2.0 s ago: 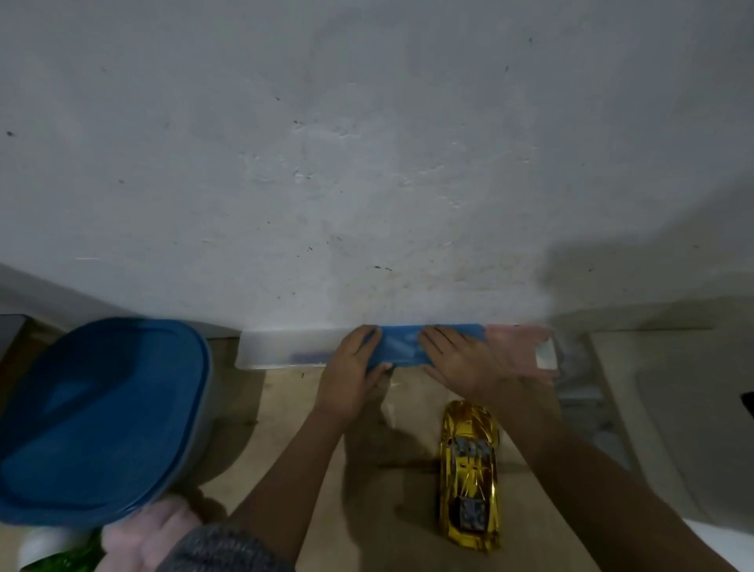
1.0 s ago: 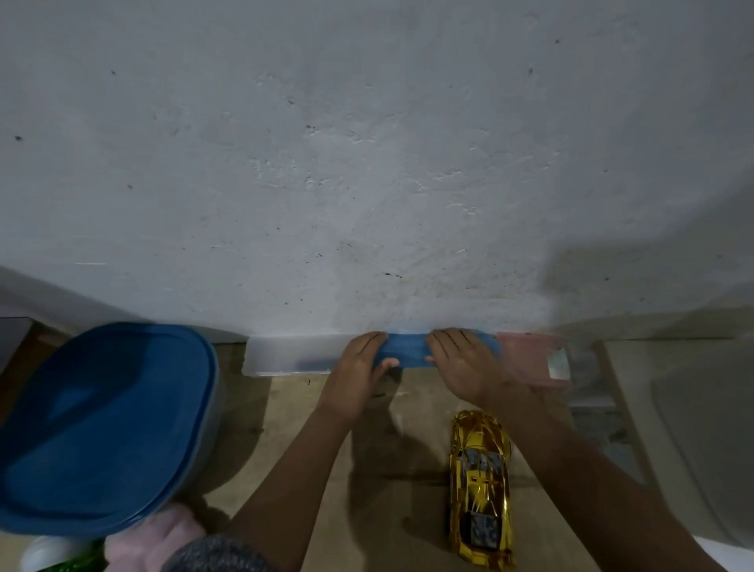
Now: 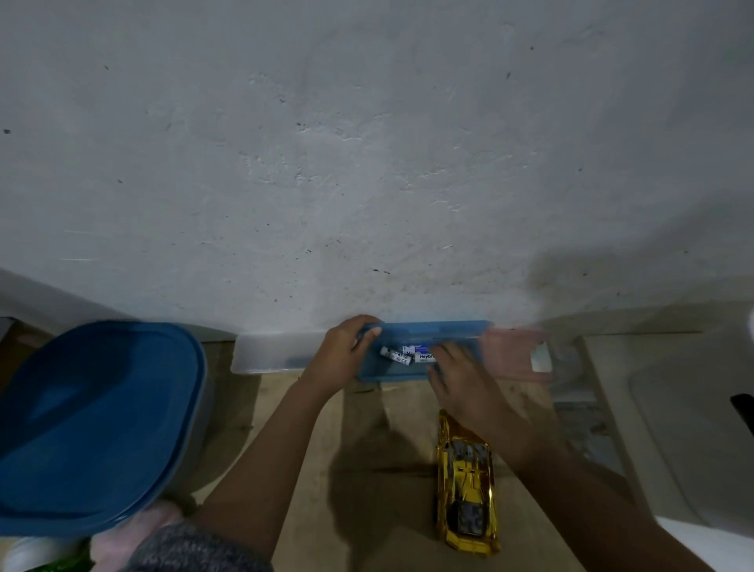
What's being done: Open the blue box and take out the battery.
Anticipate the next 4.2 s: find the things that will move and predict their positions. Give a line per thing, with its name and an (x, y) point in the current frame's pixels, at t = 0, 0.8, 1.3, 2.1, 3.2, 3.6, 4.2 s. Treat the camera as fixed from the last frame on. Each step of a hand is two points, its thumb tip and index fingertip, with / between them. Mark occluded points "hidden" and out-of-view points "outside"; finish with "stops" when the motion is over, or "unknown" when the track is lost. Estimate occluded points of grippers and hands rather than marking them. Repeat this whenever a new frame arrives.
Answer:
bunch of blue-white batteries: (408, 354) (367, 357) (367, 357) (373, 358) (398, 392) stops
left hand: (376, 327)/(380, 321) (372, 322)/(379, 319) (372, 324)/(378, 320) (371, 325)/(380, 321) (375, 351)/(381, 332) (370, 369)/(378, 347) (369, 369)/(377, 348)
right hand: (430, 364)/(426, 349) (364, 370)/(379, 377) (363, 365)/(374, 361) (362, 357)/(372, 360) (409, 379)/(411, 366) (425, 366)/(420, 344) (424, 365)/(417, 345)

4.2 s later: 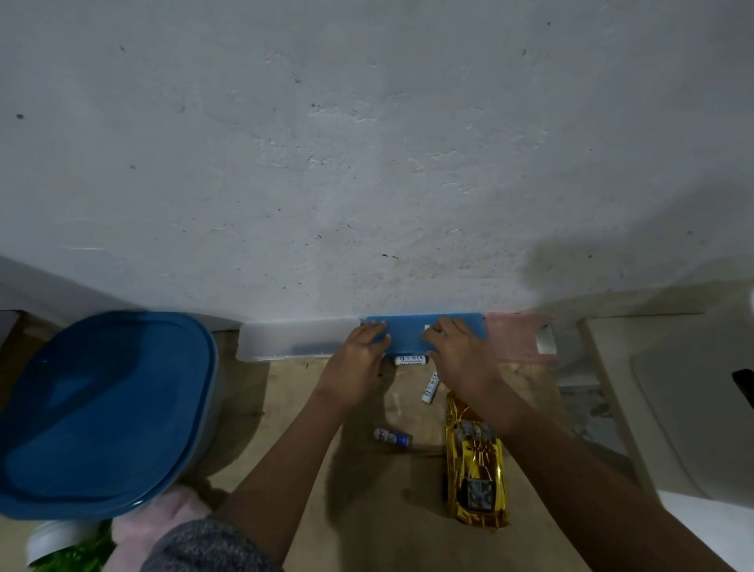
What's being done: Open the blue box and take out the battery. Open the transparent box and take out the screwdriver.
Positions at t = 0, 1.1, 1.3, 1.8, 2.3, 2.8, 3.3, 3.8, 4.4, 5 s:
black-handled screwdriver: hidden hidden hidden hidden (281, 348) (281, 348) (287, 353) (283, 358) (282, 357) (486, 378)
left hand: (376, 355)/(384, 334) (267, 369)/(229, 344) (266, 356)/(228, 342) (265, 352)/(238, 342) (264, 354)/(237, 343) (256, 370)/(233, 353) (254, 374)/(236, 351) (257, 374)/(237, 354) (256, 376)/(238, 355) (359, 372)/(329, 331)
right hand: (430, 349)/(423, 330) (307, 355)/(298, 330) (311, 355)/(307, 334) (317, 356)/(314, 333) (300, 327)/(304, 326) (301, 318)/(299, 312) (313, 357)/(302, 346) (308, 358)/(300, 345) (307, 358)/(296, 342) (484, 384)/(488, 382)

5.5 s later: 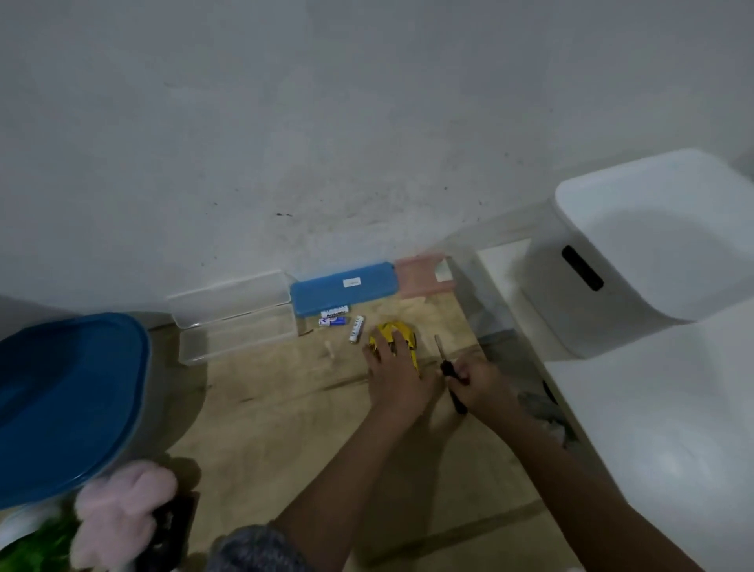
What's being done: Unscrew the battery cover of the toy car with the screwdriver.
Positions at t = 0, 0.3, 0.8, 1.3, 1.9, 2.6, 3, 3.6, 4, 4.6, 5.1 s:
gold toy car: (395, 351) (394, 353) (358, 337) (315, 336) (330, 324) (305, 330) (283, 336) (201, 237) (199, 237) (198, 243) (188, 252)
black-handled screwdriver: (450, 374) (453, 376) (443, 388) (443, 388) (443, 388) (443, 388) (427, 362) (244, 215) (242, 214) (206, 220) (163, 226)
black battery cover: hidden hidden hidden (312, 343) (328, 330) (304, 337) (281, 342) (197, 243) (196, 245) (196, 251) (186, 261)
left hand: (436, 366)/(395, 324) (423, 376)/(395, 326) (375, 347)/(351, 289) (315, 331)/(311, 299) (342, 365)/(313, 287) (316, 371)/(293, 313) (298, 372)/(264, 316) (229, 284)/(171, 212) (231, 285)/(175, 213) (225, 292)/(171, 217) (221, 303)/(159, 232)
right hand: (448, 376)/(458, 380) (454, 371)/(457, 375) (379, 308)/(380, 276) (304, 272)/(304, 265) (316, 257)/(318, 253) (413, 351)/(434, 342) (419, 351)/(425, 357) (275, 213)/(273, 196) (273, 209)/(271, 197) (243, 184)/(263, 205) (217, 205)/(197, 187)

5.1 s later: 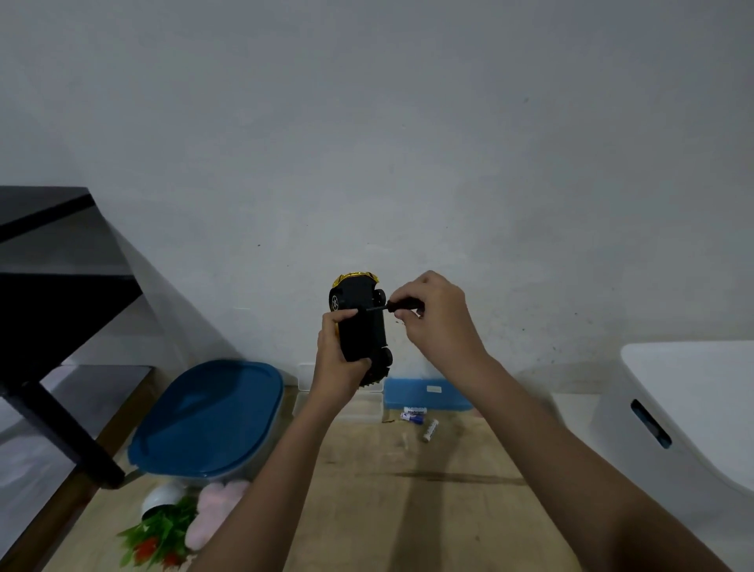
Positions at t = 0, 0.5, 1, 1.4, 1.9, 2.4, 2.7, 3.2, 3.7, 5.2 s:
gold toy car: (359, 328) (353, 334) (344, 342) (341, 347) (352, 353) (361, 362) (369, 359) (373, 357) (372, 358) (342, 386)
black-handled screwdriver: (398, 305) (390, 315) (375, 320) (367, 324) (379, 333) (411, 336) (413, 345) (419, 342) (409, 336) (496, 404)
black battery cover: (360, 331) (354, 339) (342, 349) (338, 355) (350, 360) (361, 367) (370, 367) (375, 365) (374, 366) (344, 389)
left hand: (366, 362)/(358, 312) (362, 369)/(350, 319) (353, 377)/(339, 328) (351, 381)/(335, 333) (360, 389)/(346, 336) (365, 397)/(353, 343) (374, 395)/(362, 341) (378, 392)/(367, 339) (376, 394)/(369, 342) (347, 419)/(337, 367)
right hand: (395, 304)/(388, 294) (387, 291)/(401, 295) (376, 311)/(366, 308) (365, 313)/(369, 293) (388, 321)/(380, 312) (423, 336)/(408, 323) (420, 343)/(410, 331) (428, 337)/(422, 326) (411, 322)/(409, 323) (498, 399)/(495, 394)

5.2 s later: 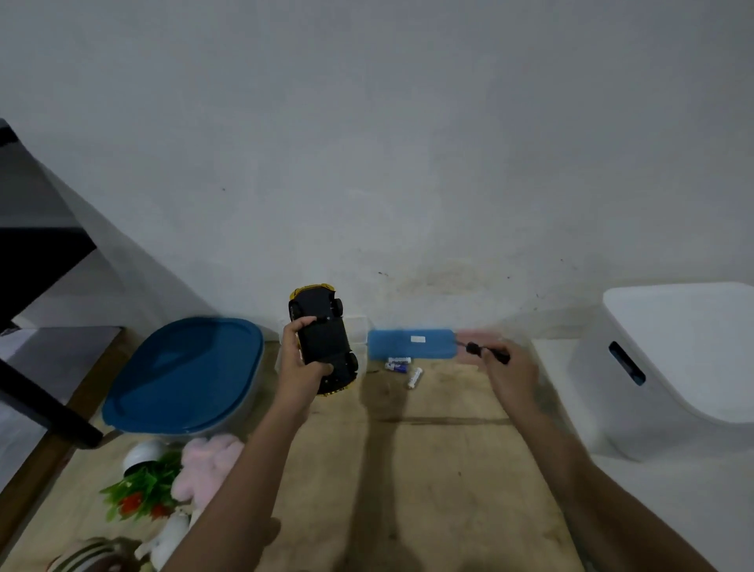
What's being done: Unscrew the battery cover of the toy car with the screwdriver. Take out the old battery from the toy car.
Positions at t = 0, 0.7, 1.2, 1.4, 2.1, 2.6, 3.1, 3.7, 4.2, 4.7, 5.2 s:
gold toy car: (323, 339) (364, 369) (360, 366) (348, 368) (331, 377) (355, 367) (357, 358) (353, 353) (336, 346) (340, 336) (345, 338)
black-handled screwdriver: (481, 350) hidden hidden hidden (460, 422) stops
black battery cover: (324, 341) (364, 370) (360, 366) (373, 358) (416, 435) stops
blue-white AA battery: hidden hidden hidden (342, 361) (329, 368) (354, 358) (357, 351) (356, 345) (389, 306) hidden hidden
blue-white AA battery: hidden hidden hidden (342, 371) (332, 377) (355, 368) (358, 360) (355, 355) (337, 347) (343, 337) (352, 340)
blue-white AA battery: hidden hidden hidden (348, 380) (334, 387) (358, 378) (361, 370) (357, 365) (341, 357) (344, 347) hidden
left hand: (329, 371)/(316, 320) (360, 403)/(360, 355) (355, 398)/(357, 345) (346, 401)/(344, 341) (336, 407)/(322, 351) (363, 399)/(346, 341) (365, 391)/(348, 330) (362, 387)/(344, 326) (350, 376)/(322, 318) (357, 368)/(324, 305) (363, 392)/(334, 309)
right hand: (482, 346)/(479, 341) (411, 371)/(407, 365) (375, 352)/(371, 353) (384, 346)/(381, 348) (429, 427)/(434, 430) (373, 350)/(368, 349) (380, 343)/(372, 349) (370, 339)/(370, 343) (397, 306)/(399, 296) (337, 340)/(354, 323) (335, 342)/(357, 330)

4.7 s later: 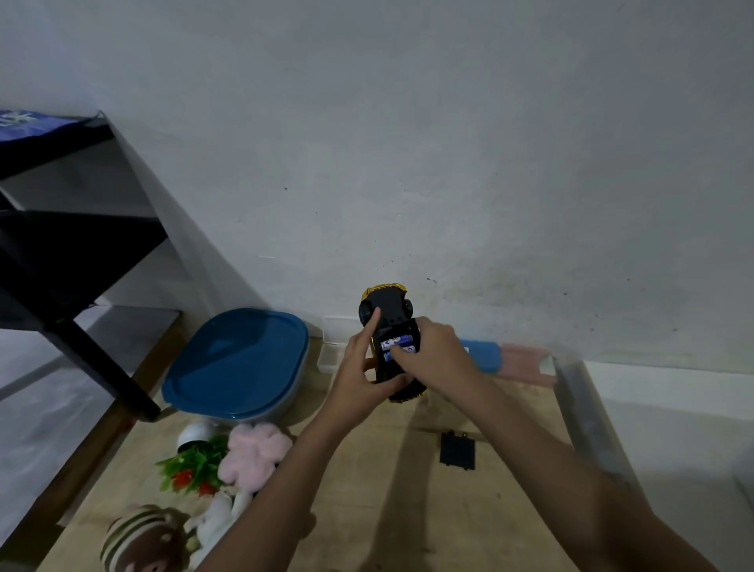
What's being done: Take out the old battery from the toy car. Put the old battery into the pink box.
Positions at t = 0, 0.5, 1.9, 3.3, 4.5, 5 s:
gold toy car: (392, 341) (398, 343) (404, 328) (384, 341) (374, 430) (408, 422)
blue-white AA battery: hidden hidden hidden hidden (464, 420) (496, 433)
blue-white AA battery: (396, 342) (404, 346) (462, 348) hidden (464, 420) (496, 433)
blue-white AA battery: (396, 353) hidden (411, 340) (401, 349) (464, 420) (496, 433)
left hand: (407, 375)/(379, 308) (414, 399)/(390, 313) (425, 377)/(386, 300) (405, 393)/(369, 311) (399, 461)/(382, 396) (423, 422)/(403, 386)
right hand: (390, 345)/(406, 328) (388, 347)/(409, 337) (456, 335)/(445, 323) (402, 347)/(398, 334) (453, 396)/(452, 399) (491, 412)/(487, 413)

